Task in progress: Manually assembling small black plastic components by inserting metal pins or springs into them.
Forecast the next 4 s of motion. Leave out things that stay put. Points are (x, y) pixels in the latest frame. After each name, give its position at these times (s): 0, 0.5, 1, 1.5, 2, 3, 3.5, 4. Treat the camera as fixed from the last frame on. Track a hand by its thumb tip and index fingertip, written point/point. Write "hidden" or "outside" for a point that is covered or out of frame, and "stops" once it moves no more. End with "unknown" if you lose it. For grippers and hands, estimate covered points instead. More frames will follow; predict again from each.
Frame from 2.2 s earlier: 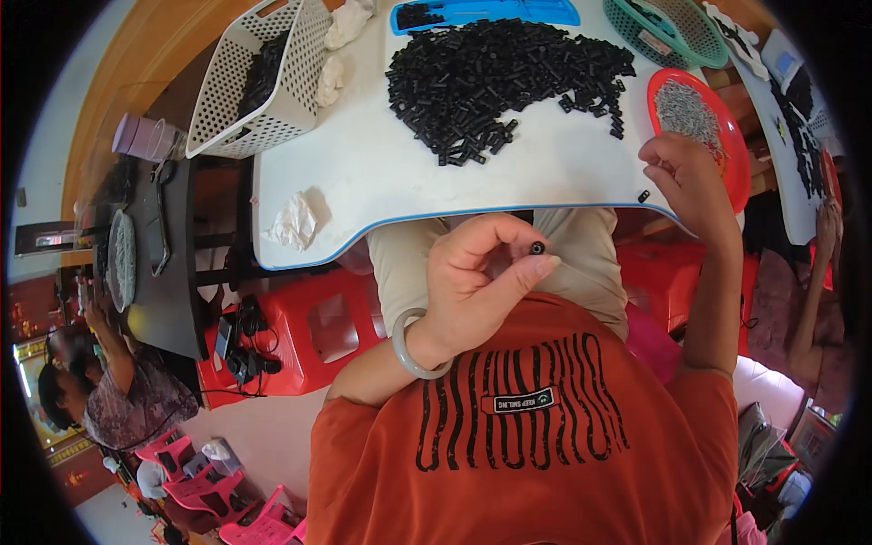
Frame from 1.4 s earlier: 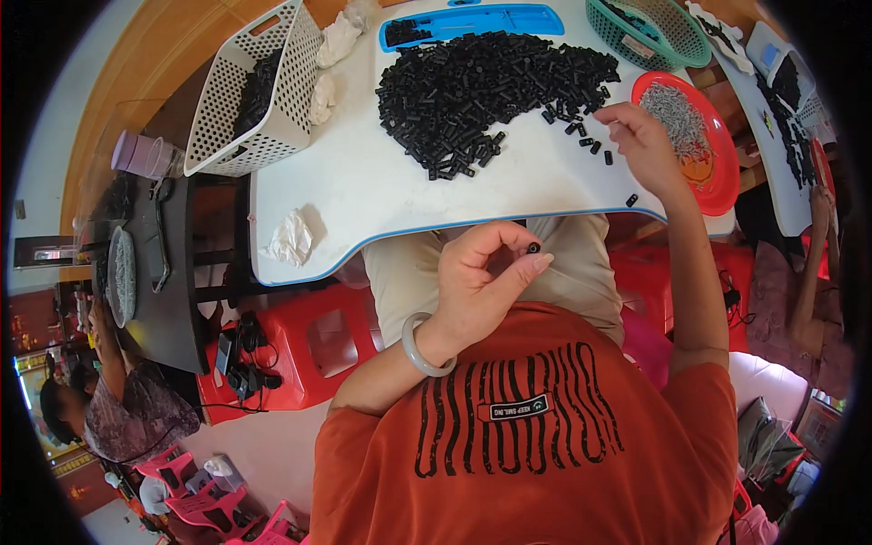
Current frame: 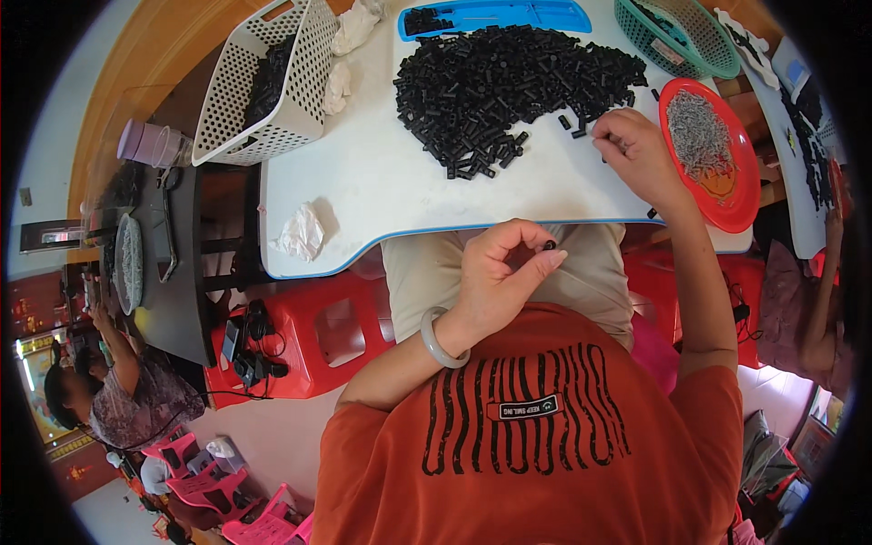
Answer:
small black plastic sleeve: (549, 245) (550, 246) (555, 248) (556, 248) (547, 252) (556, 305) stops
small black plastic plug: hidden hidden hidden hidden (600, 180) (557, 301) (555, 299) (564, 287)
left hand: (557, 260)/(548, 253) (557, 260)/(548, 253) (560, 261)/(554, 254) (562, 262)/(556, 254) (550, 268)/(544, 256) (555, 339)/(554, 307) (543, 324)/(546, 308) (550, 334)/(547, 303)
right hand: (603, 143)/(602, 137) (633, 134)/(624, 124) (615, 133)/(617, 131) (616, 122)/(615, 113) (608, 178)/(595, 165) (575, 310)/(563, 285) (560, 322)/(551, 299) (627, 272)/(568, 272)

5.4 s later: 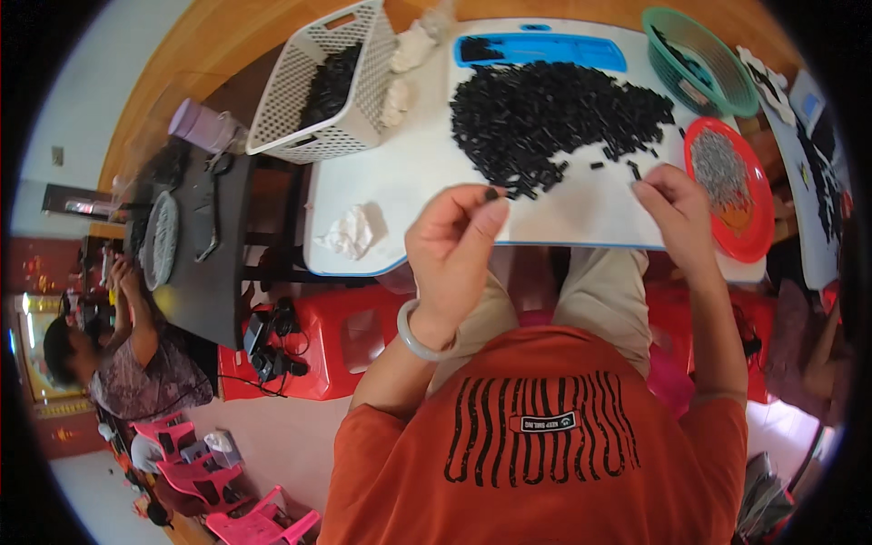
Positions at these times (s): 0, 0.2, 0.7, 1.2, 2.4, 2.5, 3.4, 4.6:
small black plastic sleeve: (660, 195) (660, 195) (660, 195) hidden (588, 223) (588, 225) hidden (557, 230)
left hand: (496, 207)/(493, 194) (350, 108)/(345, 111) (454, 176)/(451, 166) (527, 251)/(529, 247) (584, 239)/(579, 205) (581, 239)/(578, 206) (587, 278)/(604, 229) (557, 242)/(559, 226)
right hand: (635, 191)/(642, 200) (665, 195)/(671, 200) (680, 165)/(682, 160) (658, 198)/(665, 187) (604, 203)/(578, 185) (605, 207)/(579, 188) (585, 256)/(574, 235) (730, 233)/(736, 226)

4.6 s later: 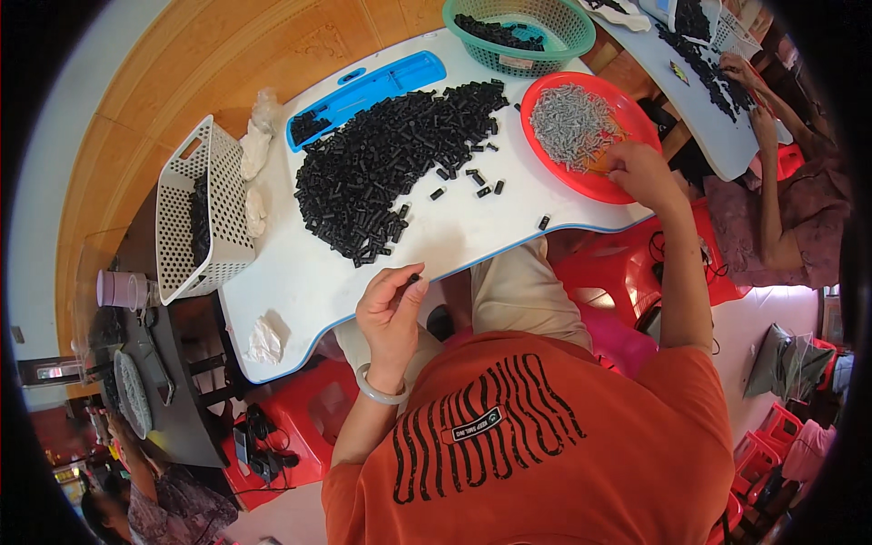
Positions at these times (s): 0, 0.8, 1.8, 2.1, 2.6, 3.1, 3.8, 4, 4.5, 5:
small black plastic sleeve: (413, 279) (414, 283) (482, 298) (480, 296) (453, 302) (432, 312) (422, 303) stops
small metal spring: hidden (580, 158) (454, 308) (449, 310) hidden hidden hidden hidden hidden hidden
left hand: (423, 285)/(419, 270) (427, 289)/(423, 276) (470, 332)/(455, 307) (469, 331)/(453, 308) (448, 330)/(442, 311) (441, 328)/(427, 318) (415, 299)/(402, 292) (426, 310)/(415, 303) stops
right hand: (616, 178)/(619, 168) (587, 160)/(582, 154) (464, 316)/(455, 296) (458, 319)/(449, 299) (485, 201)/(476, 192) (495, 143)/(494, 138) (644, 284)/(618, 305) (709, 292)/(692, 303) (623, 368)/(597, 367) (577, 362)/(551, 344)

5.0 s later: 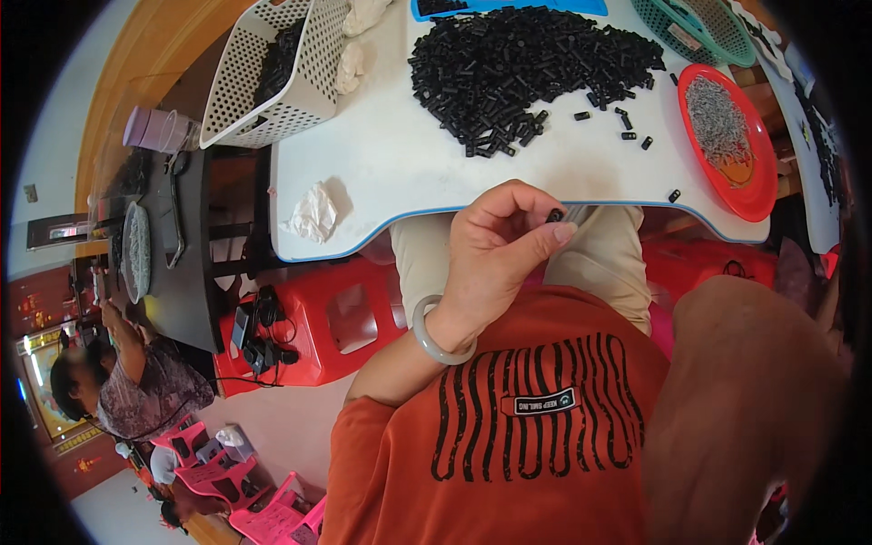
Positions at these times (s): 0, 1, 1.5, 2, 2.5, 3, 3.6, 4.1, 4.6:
small black plastic sleeve: (555, 217) (583, 263) (586, 280) (581, 272) (578, 256) (579, 260) (568, 272) (568, 251) (349, 89)
small black plastic plug: hidden (615, 238) (602, 280) (592, 269) (582, 252) (593, 246) (575, 269) (576, 246) (352, 86)
left hand: (567, 230)/(558, 213) (585, 294)/(580, 260) (584, 309)/(578, 283) (587, 289)/(564, 281) (572, 276)/(563, 260) (579, 285)/(565, 266) (585, 286)/(575, 277) (580, 269)/(572, 257) (361, 95)/(352, 92)
right hand: (719, 353)/(715, 324) (629, 246)/(625, 192) (624, 292)/(618, 249) (598, 279)/(606, 256) (585, 272)/(580, 250) (638, 225)/(602, 207) (579, 262)/(580, 282) (577, 240)/(577, 260) (643, 145)/(649, 153)

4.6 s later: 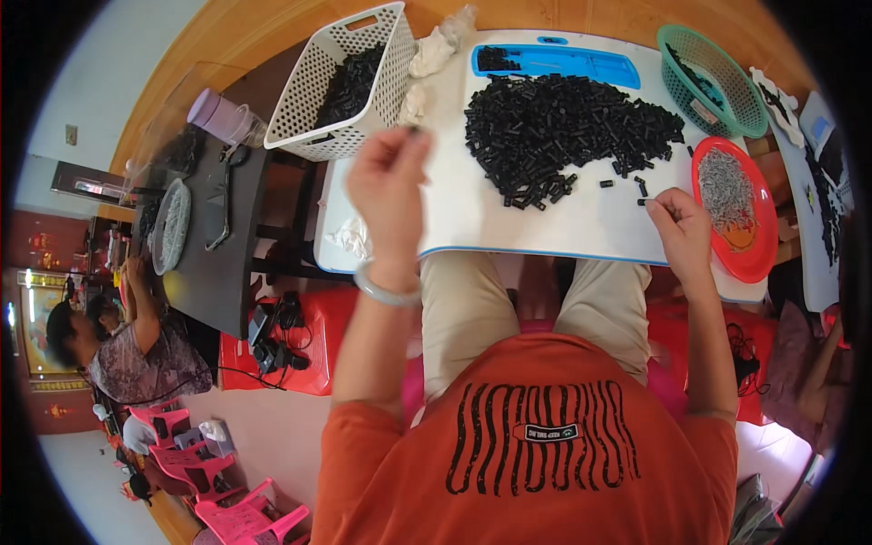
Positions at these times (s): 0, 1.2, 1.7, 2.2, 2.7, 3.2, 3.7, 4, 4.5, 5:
small black plastic sleeve: hidden hidden hidden hidden hidden (628, 212) (579, 231) (550, 240) (537, 238) (556, 251)
left hand: (421, 139)/(414, 135) (528, 234)/(530, 223) (563, 239)/(565, 229) (559, 239)/(560, 231) (562, 238)/(563, 231) (612, 241)/(605, 216) (584, 244)/(578, 226) (557, 254)/(551, 237) (547, 249)/(539, 233) (564, 261)/(558, 246)
right hand: (650, 206)/(655, 214) (639, 183)/(639, 178) (650, 177)/(651, 171) (666, 188)/(665, 186) (649, 190)/(652, 187) (627, 199)/(625, 196) (613, 215)/(610, 208) (596, 225)/(596, 212) (715, 209)/(718, 202) (713, 220)/(713, 212)

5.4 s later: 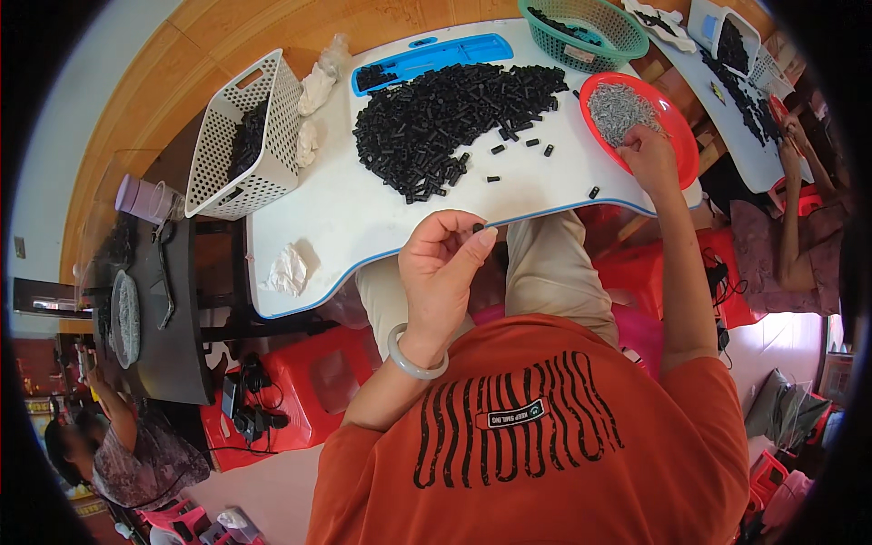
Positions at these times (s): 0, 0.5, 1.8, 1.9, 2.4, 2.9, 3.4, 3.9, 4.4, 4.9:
small black plastic sleeve: (478, 228) (478, 226) (464, 218) (467, 220) (466, 219) (474, 223) (479, 223) (483, 229) (498, 264) (472, 261)
left hand: (487, 235)/(479, 225) (486, 234)/(479, 222) (472, 225)/(465, 216) (477, 227)/(469, 217) (476, 228)/(468, 217) (483, 230)/(476, 218) (488, 231)/(479, 220) (495, 239)/(485, 228) (507, 289)/(493, 255) (481, 275)/(474, 250)
right hand: (622, 150)/(624, 144) (634, 151)/(631, 147) (639, 152)/(635, 145) (640, 143)/(636, 138) (635, 138)/(629, 131) (634, 162)/(633, 156) (629, 156)/(629, 150) (635, 143)/(633, 138) (571, 199)/(560, 183) (544, 256)/(541, 229)

